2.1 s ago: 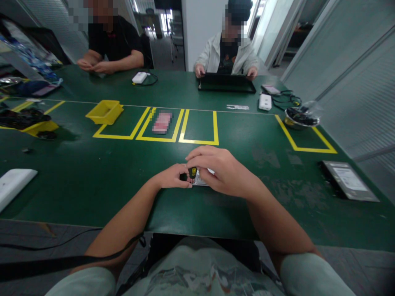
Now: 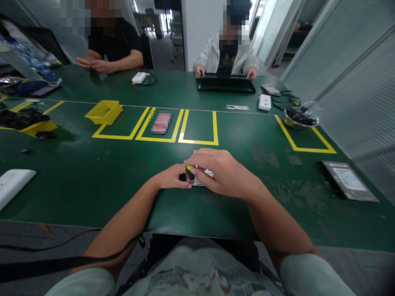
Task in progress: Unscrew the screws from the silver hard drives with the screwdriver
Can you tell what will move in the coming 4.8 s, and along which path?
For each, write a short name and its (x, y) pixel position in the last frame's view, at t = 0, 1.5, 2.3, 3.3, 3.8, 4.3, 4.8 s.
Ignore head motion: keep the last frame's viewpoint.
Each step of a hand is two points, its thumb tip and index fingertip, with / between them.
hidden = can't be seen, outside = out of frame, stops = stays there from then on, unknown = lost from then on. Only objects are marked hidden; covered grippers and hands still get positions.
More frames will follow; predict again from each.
right hand: (194, 170)/(188, 173) (196, 172)/(186, 174) (195, 172)/(185, 173) (190, 172)/(194, 168) (183, 173)/(194, 169) (191, 176)/(180, 178) (195, 174)/(183, 173)

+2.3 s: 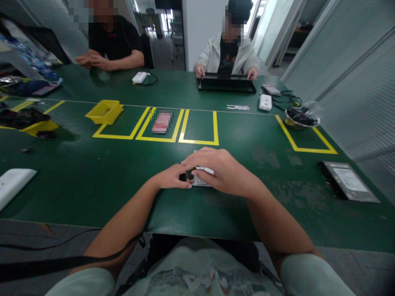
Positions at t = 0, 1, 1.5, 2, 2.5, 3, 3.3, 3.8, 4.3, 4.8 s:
right hand: (196, 172)/(185, 173) (190, 172)/(194, 168) (183, 173)/(194, 169) (191, 176)/(181, 178) (196, 174)/(184, 172) (188, 175)/(192, 166) (198, 170)/(183, 167) (196, 172)/(188, 176) (199, 174)/(183, 171) (188, 176)/(186, 168)

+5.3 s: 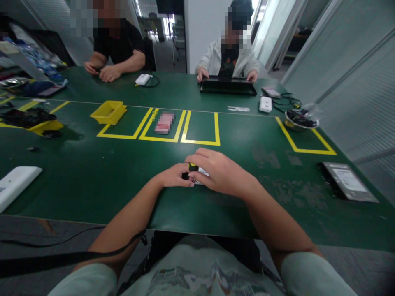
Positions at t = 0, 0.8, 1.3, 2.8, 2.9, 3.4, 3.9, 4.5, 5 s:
black and yellow screwdriver: (193, 169) (201, 179) (251, 153) (255, 154) (256, 154) (257, 152) stops
right hand: (193, 173)/(186, 166) (207, 171)/(197, 163) (247, 152)/(250, 150) (248, 159)/(253, 154) (247, 159)/(253, 154) (245, 161)/(250, 153) stops

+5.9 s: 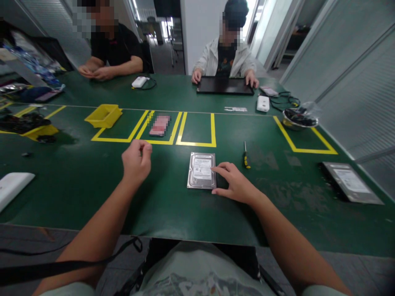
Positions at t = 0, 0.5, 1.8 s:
left hand: (147, 146)/(148, 148) (199, 159)/(200, 159) (205, 178)/(210, 178)

